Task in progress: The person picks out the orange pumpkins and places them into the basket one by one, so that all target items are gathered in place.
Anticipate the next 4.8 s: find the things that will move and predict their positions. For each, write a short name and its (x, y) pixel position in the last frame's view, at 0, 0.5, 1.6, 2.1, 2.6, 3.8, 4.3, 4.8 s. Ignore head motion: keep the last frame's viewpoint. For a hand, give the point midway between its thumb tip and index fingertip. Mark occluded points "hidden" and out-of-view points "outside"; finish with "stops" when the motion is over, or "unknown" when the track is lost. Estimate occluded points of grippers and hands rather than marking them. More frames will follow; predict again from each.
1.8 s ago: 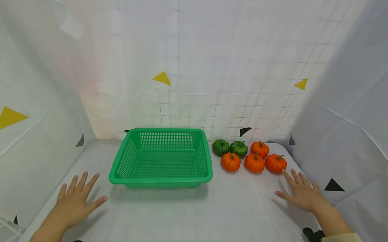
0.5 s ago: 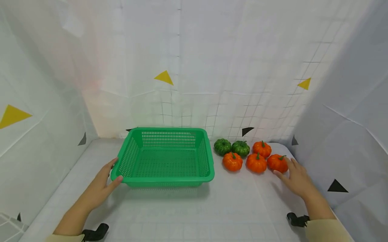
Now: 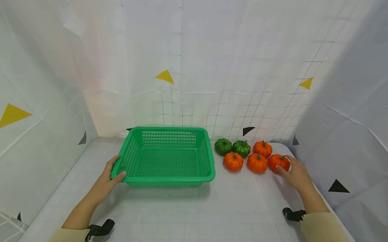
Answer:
small orange pumpkin: (279, 164) (279, 164) (278, 164) (278, 165) (280, 162) (251, 152) (229, 149) (211, 149)
right hand: (286, 162) (289, 163) (288, 163) (288, 163) (291, 161) (261, 150) (239, 148) (221, 148)

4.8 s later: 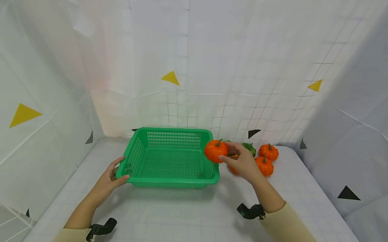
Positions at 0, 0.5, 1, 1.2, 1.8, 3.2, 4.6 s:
small orange pumpkin: (216, 151) (199, 150) (181, 150) (172, 152) (158, 154) (152, 168) (152, 168)
right hand: (225, 150) (208, 148) (189, 149) (180, 149) (165, 152) (159, 165) (166, 161)

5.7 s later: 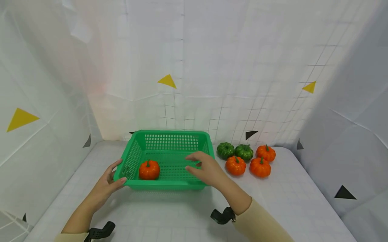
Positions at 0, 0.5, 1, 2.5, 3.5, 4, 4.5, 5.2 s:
right hand: (189, 164) (204, 164) (221, 163) (246, 164) (242, 163) (241, 165) (239, 166) (238, 161)

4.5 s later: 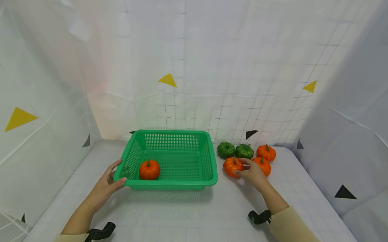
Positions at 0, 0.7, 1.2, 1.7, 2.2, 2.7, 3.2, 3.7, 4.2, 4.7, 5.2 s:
small orange pumpkin: (233, 167) (232, 163) (228, 160) (223, 157) (213, 152) (199, 148) (189, 147) (183, 145) (177, 148) (176, 152) (175, 156)
right hand: (240, 165) (238, 161) (235, 159) (231, 156) (220, 150) (206, 145) (194, 143) (187, 142) (181, 145) (181, 149) (181, 152)

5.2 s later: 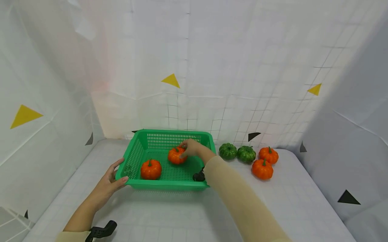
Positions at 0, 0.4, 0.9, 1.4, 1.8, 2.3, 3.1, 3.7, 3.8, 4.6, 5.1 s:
right hand: (182, 152) (179, 153) (178, 152) (178, 151) (180, 147) (187, 144) (201, 148) (214, 153) (216, 154) (236, 158) (248, 163)

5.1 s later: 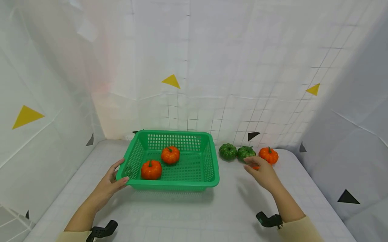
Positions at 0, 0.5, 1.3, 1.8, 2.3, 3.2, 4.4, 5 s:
small orange pumpkin: (257, 167) (257, 167) (257, 167) (262, 169) (261, 169) (261, 169) (256, 161) (246, 158)
right hand: (248, 163) (260, 166) (271, 167) (271, 168) (270, 168) (271, 168) (264, 162) (255, 158)

